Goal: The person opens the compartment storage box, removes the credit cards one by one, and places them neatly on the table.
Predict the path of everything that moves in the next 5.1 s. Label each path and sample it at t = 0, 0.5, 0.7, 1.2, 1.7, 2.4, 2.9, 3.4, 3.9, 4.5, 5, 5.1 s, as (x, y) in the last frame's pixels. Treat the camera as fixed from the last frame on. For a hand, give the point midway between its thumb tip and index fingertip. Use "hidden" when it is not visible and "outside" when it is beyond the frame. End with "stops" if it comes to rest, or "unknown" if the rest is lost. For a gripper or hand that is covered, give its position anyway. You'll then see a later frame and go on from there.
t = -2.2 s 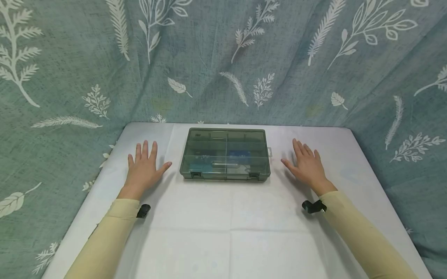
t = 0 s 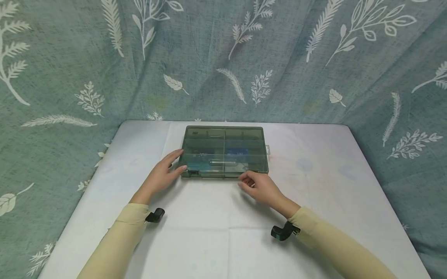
right hand: (230, 182) (217, 182) (211, 183) (198, 183) (190, 182) (183, 179) (183, 174) (183, 174) (183, 179) (186, 179) (194, 179) (197, 179)

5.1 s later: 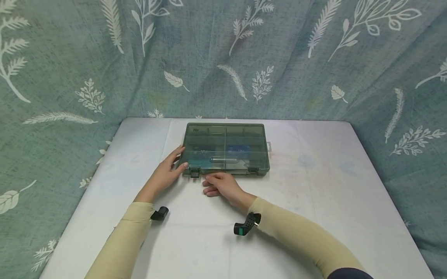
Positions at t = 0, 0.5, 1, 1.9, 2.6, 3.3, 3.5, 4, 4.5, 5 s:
right hand: (197, 176) (208, 176) (220, 175) (237, 173) (239, 172) (239, 175) (239, 176) (239, 177) (245, 177) (253, 176)

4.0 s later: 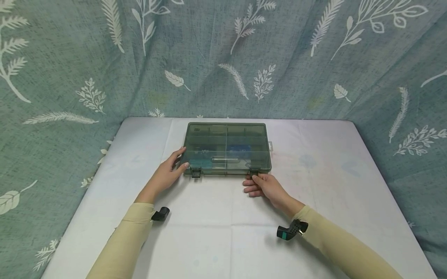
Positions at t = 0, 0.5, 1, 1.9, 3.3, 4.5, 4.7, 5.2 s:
translucent green compartment storage box: (227, 149) (227, 149) (227, 149) (227, 149) (227, 149) (225, 155) (225, 157) (224, 164)
right hand: (240, 177) (247, 177) (254, 176) (265, 164) (258, 163) (260, 165) (261, 163) (265, 162)

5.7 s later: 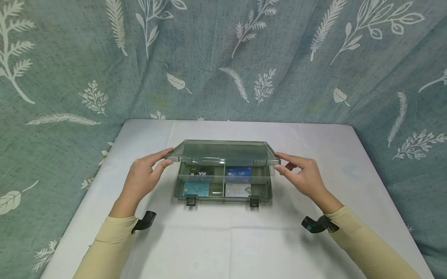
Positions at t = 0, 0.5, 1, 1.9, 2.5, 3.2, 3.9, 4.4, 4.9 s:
translucent green compartment storage box: (224, 172) (223, 178) (223, 182) (223, 175) (224, 171) (224, 166) (223, 163) stops
left hand: (164, 155) (162, 151) (161, 149) (161, 130) (164, 120) (168, 113) (167, 116) (171, 123) (173, 129)
right hand: (267, 161) (269, 157) (270, 156) (270, 138) (269, 129) (268, 123) (265, 130) (264, 134) (262, 136)

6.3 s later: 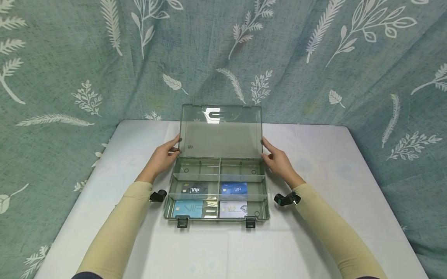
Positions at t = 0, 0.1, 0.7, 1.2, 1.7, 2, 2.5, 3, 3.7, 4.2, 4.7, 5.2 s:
left hand: (171, 142) (171, 143) (172, 146) (173, 148) (171, 148) (170, 152) (169, 157) (168, 164) (174, 178) (172, 182) stops
right hand: (253, 146) (253, 146) (252, 149) (252, 150) (252, 151) (253, 152) (254, 155) (253, 159) (248, 170) (246, 177) (243, 180) (239, 182)

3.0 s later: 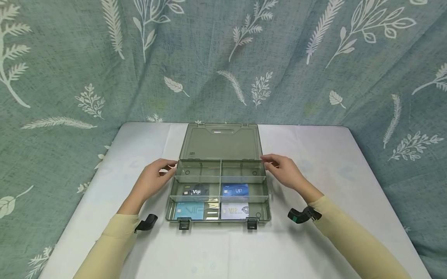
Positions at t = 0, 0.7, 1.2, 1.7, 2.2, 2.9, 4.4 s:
left hand: (169, 165) (175, 179) (173, 184) stops
right hand: (254, 160) (248, 171) (246, 178) (244, 181) (240, 184) (236, 184) (229, 176)

